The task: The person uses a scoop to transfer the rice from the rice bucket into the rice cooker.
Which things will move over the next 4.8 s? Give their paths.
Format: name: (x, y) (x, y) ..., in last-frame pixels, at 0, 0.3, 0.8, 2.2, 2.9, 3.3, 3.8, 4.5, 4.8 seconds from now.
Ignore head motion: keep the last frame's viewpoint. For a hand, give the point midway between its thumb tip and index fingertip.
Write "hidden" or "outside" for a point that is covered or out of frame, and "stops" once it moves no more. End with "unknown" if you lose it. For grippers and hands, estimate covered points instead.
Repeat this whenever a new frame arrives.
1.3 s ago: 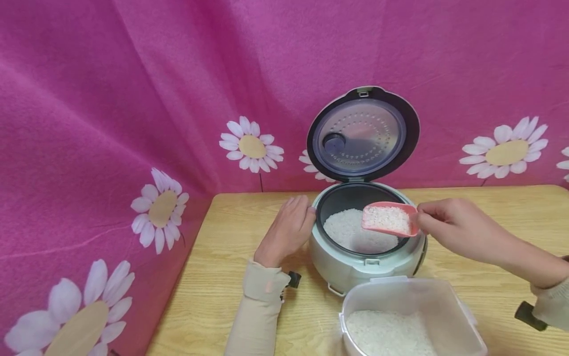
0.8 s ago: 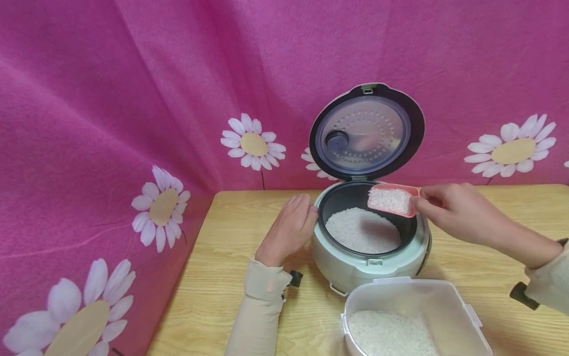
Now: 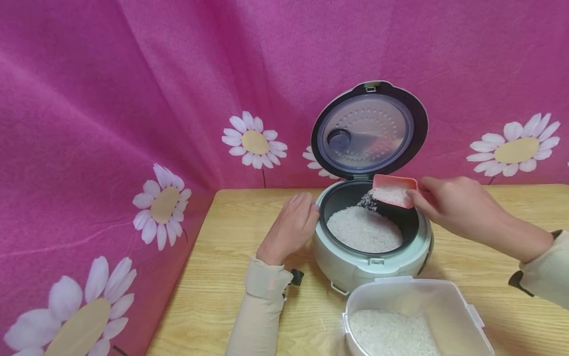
pink plastic scoop: (396, 191) (393, 188) (393, 188) (390, 259) (404, 322) (399, 326) (399, 330) (399, 337) (399, 335)
right hand: (417, 200) (413, 200) (412, 200) (419, 267) (419, 318) (411, 318) (416, 325) (407, 342) (404, 342)

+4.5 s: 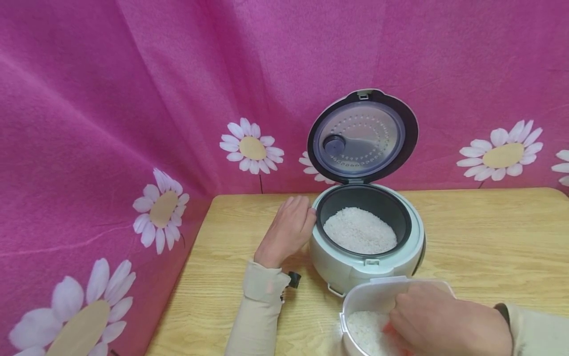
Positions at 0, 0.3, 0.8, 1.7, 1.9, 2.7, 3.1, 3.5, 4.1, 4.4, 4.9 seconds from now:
pink plastic scoop: (395, 336) (394, 335) (388, 335) (379, 333) (378, 333) (375, 329) (380, 327) (388, 319) (395, 296) (389, 258) (376, 216)
right hand: (403, 342) (400, 341) (395, 343) (384, 332) (381, 328) (389, 318) (404, 313) (410, 307) (421, 288) (415, 257) (395, 223)

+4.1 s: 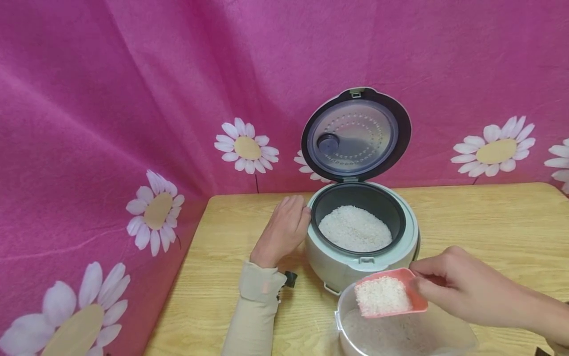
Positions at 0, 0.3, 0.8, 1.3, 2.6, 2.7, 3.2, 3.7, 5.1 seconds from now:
pink plastic scoop: (389, 294) (383, 256) (371, 214) (368, 204) (377, 192) (379, 193) (402, 201) (436, 210) hidden
right hand: (415, 284) (410, 254) (389, 221) (388, 213) (396, 207) (399, 208) (419, 216) (453, 229) unknown

